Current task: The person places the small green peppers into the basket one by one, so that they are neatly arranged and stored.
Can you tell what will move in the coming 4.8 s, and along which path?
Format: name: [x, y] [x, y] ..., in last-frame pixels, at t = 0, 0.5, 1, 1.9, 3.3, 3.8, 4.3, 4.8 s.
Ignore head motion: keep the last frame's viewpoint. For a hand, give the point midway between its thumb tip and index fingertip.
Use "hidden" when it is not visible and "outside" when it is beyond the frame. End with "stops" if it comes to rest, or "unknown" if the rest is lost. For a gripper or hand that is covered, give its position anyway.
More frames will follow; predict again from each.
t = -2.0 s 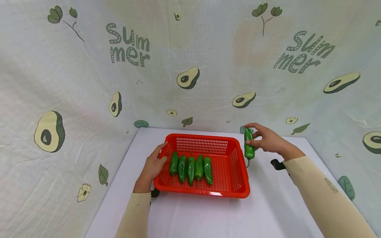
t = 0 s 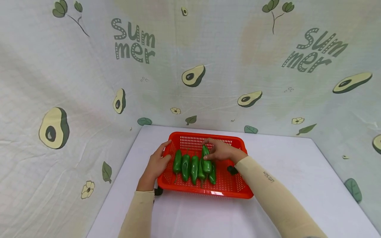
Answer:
small green pepper: [206, 161] [210, 162] [211, 168] [211, 169] stops
small green pepper: [213, 172] [214, 174] [227, 175] [230, 177] stops
right hand: [204, 153] [208, 155] [209, 158] [208, 161] stops

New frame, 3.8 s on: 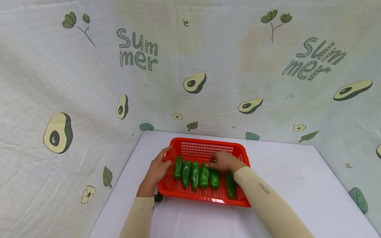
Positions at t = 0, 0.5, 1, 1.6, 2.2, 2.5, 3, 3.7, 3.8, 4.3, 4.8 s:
right hand: [210, 168] [210, 167] [210, 167] [210, 167] [204, 168] [204, 170] [204, 171] stops

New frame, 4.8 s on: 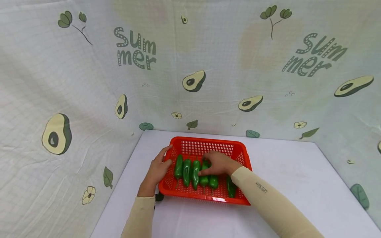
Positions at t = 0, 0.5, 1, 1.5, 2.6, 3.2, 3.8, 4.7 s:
right hand: [201, 169] [202, 169] [201, 168] [206, 163] [254, 156] [250, 172] [250, 174] [254, 170]

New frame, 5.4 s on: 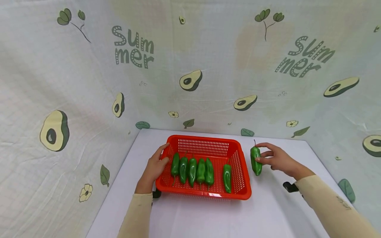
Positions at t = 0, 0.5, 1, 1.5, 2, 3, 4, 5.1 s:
small green pepper: [210, 173] [210, 173] [210, 173] [210, 173] [210, 173] [211, 176] [216, 174] [218, 173]
small green pepper: [256, 161] [251, 152] [234, 148] [213, 155] [208, 164] [207, 167] [208, 166] [209, 170]
right hand: [258, 154] [254, 145] [234, 141] [212, 151] [206, 159] [205, 162] [206, 161] [206, 165]

